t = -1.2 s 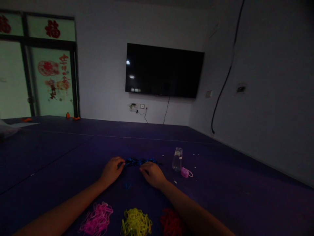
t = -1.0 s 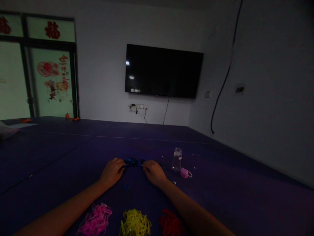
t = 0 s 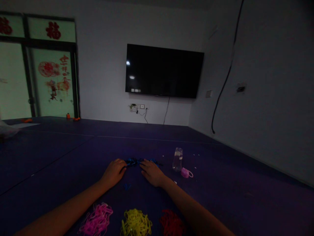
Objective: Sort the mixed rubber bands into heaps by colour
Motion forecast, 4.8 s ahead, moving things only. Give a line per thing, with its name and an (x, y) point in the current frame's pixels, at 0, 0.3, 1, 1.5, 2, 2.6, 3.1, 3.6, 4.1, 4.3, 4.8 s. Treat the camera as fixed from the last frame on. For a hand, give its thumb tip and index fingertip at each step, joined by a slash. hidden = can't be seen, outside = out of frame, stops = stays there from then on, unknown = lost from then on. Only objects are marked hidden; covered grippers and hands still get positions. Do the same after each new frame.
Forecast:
blue rubber band: hidden hidden hidden hidden hidden hidden (141, 169) (130, 184) (126, 187) stops
right hand: (142, 173)/(138, 167) (143, 171)/(139, 165) (147, 167)/(143, 168) (153, 161)/(149, 163) (149, 166)/(144, 169) (153, 163)/(150, 160) (145, 170)/(139, 170) (139, 182)/(130, 184) (149, 169)/(140, 166) (151, 169)/(143, 166) (149, 171)/(142, 169)

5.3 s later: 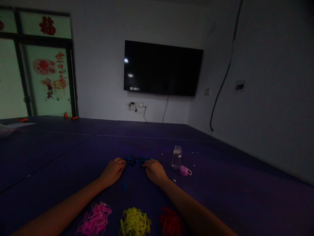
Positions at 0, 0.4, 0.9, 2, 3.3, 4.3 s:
blue rubber band: hidden (126, 166) (123, 187) (123, 187) hidden hidden
left hand: (125, 167)/(129, 170) (124, 166)/(126, 171) (123, 161)/(125, 168) (120, 165)/(125, 167) (118, 166)/(120, 168) (115, 160)/(116, 160)

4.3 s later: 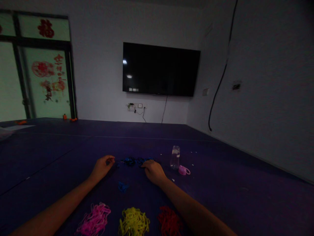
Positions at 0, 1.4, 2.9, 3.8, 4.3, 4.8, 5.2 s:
left hand: (114, 161)/(115, 161) (114, 165)/(122, 163) (119, 167)/(125, 164) (125, 170)/(128, 166) stops

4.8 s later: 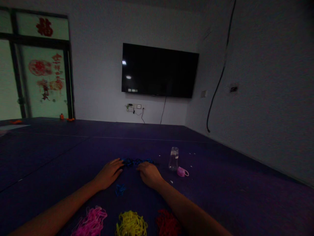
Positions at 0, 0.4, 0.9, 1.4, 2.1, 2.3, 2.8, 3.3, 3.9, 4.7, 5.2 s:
blue rubber band: hidden hidden hidden hidden (122, 161) (122, 160) (123, 175) (121, 185) (121, 187) hidden hidden
left hand: (121, 170)/(125, 166) (121, 170)/(126, 167) (121, 170)/(126, 169) (122, 169)/(125, 174) (120, 165)/(123, 166) (119, 166)/(123, 165) (121, 173)/(120, 178) (124, 173)/(118, 184) (124, 180)/(124, 180) (122, 164)/(124, 165) (122, 163)/(125, 163)

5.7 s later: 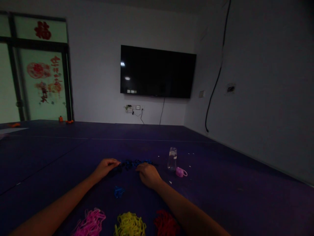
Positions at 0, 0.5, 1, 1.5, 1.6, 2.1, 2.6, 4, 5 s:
blue rubber band: (121, 164) (124, 173) (130, 175) (129, 177) (125, 179) (119, 189) hidden hidden hidden
left hand: (119, 163)/(121, 166) (123, 174)/(123, 176) (130, 178)/(129, 177) (120, 163)/(119, 164) (117, 161)/(117, 163) (114, 163)/(117, 161) (116, 165)/(121, 164) (115, 163)/(120, 162) (117, 162)/(120, 161)
right hand: (142, 174)/(135, 172) (141, 173)/(135, 172) (131, 179)/(129, 177) (130, 178)/(128, 179) (127, 182)/(124, 182) (134, 168)/(131, 169) (141, 169)/(139, 169) (140, 169)/(139, 171) (140, 169)/(139, 172)

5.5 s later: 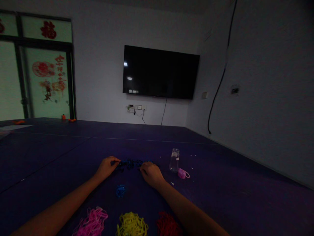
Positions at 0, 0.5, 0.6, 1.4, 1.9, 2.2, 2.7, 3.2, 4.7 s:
left hand: (119, 162)/(121, 163) (119, 165)/(121, 166) (118, 164)/(120, 166) (115, 160)/(117, 160) (118, 164)/(119, 166) (119, 162)/(120, 164) (120, 166)/(121, 168) (120, 166)/(121, 170) (125, 169)/(123, 172)

